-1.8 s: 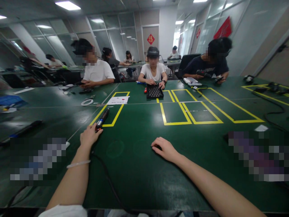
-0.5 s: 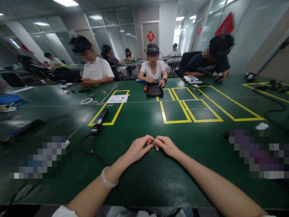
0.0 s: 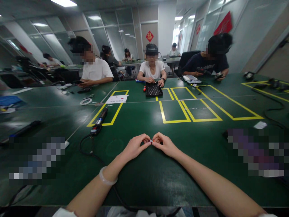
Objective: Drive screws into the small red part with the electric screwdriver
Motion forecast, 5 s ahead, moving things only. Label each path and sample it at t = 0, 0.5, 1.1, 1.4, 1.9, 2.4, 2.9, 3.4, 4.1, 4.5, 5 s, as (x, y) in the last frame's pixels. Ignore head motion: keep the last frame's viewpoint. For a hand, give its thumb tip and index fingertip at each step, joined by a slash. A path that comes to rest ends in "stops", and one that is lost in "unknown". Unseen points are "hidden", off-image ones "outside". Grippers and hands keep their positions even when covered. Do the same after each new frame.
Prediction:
black and blue electric screwdriver: (100, 120) (100, 119) (127, 123) (149, 129) (153, 129) (149, 126) (111, 119) (104, 119) stops
small red part: (151, 142) (151, 142) (150, 142) (151, 143) (149, 144) hidden hidden hidden (142, 137) (151, 145) (152, 143)
left hand: (150, 142)/(150, 140) (102, 129)/(96, 126) (130, 135)/(125, 130) (147, 146)/(146, 135) (151, 149)/(150, 136) (143, 142)/(143, 130) (109, 130)/(105, 124) (102, 129)/(98, 127) (141, 138)/(144, 134) (151, 146)/(154, 137) (152, 145)/(152, 144)

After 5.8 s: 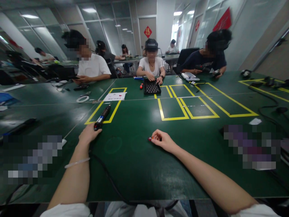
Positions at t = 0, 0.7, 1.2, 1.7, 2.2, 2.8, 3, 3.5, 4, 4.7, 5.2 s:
black and blue electric screwdriver: (103, 117) (136, 120) (153, 127) (154, 126) (131, 118) (103, 117) stops
left hand: (102, 128)/(97, 123) (135, 135)/(132, 126) (149, 144)/(148, 132) (150, 142)/(149, 129) (128, 130)/(125, 121) (101, 127)/(96, 122) (101, 126)/(97, 126) (139, 129)/(142, 127) (148, 138)/(152, 133) (150, 142)/(151, 138) (136, 130)/(136, 127)

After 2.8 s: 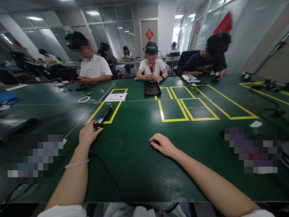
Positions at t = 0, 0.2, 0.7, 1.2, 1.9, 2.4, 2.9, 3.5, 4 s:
black and blue electric screwdriver: (103, 118) (103, 117) (103, 119) (103, 119) (103, 119) (103, 119) (104, 118) (134, 122) (152, 127)
left hand: (102, 127)/(96, 123) (101, 126)/(98, 127) (139, 130)/(142, 128) (147, 139)/(152, 134) (150, 143)/(151, 139) (136, 131)/(136, 128) (105, 129)/(100, 124) (135, 136)/(132, 127) (148, 145)/(148, 132)

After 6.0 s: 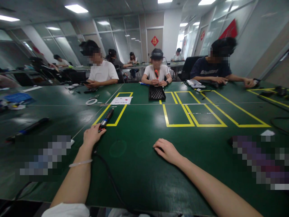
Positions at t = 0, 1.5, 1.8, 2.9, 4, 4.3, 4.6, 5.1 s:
black and blue electric screwdriver: (107, 120) (106, 122) (106, 122) (122, 121) (156, 134) (156, 132) (148, 127) (110, 120)
left hand: (105, 129)/(101, 124) (155, 149)/(157, 145) (155, 147)/(155, 146) (124, 133)/(120, 127) (152, 151)/(154, 136) (154, 148)/(154, 134) (143, 141)/(143, 129) (109, 129)/(106, 123)

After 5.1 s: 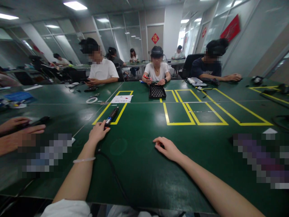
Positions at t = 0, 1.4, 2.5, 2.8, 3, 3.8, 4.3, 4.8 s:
black and blue electric screwdriver: (111, 118) (107, 120) (110, 116) (108, 119) (109, 119) (145, 125) (157, 131) (158, 130)
left hand: (110, 128)/(106, 122) (155, 147)/(158, 137) (113, 125)/(106, 118) (107, 129)/(104, 123) (110, 130)/(106, 124) (142, 140)/(142, 128) (152, 149)/(154, 135) (155, 148)/(155, 134)

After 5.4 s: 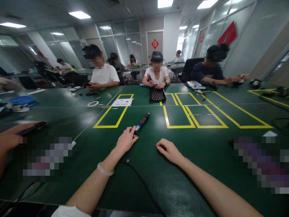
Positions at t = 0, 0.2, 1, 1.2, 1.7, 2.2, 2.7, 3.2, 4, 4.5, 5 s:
black and blue electric screwdriver: (141, 124) (123, 122) (108, 121) (107, 123) (107, 123) (107, 123) (107, 123) (107, 123) (146, 128) (158, 135) (159, 133)
small red part: hidden hidden hidden (130, 129) (157, 148) (156, 145) (155, 145) (155, 147) (154, 146) (156, 148) hidden
left hand: (137, 137)/(136, 127) (120, 132)/(118, 125) (105, 129)/(102, 129) (133, 131)/(134, 130) (155, 148)/(158, 142) (155, 151)/(158, 144) (155, 147)/(156, 147) (106, 134)/(102, 128) (144, 143)/(143, 133) (153, 152)/(155, 139) (155, 150)/(155, 136)

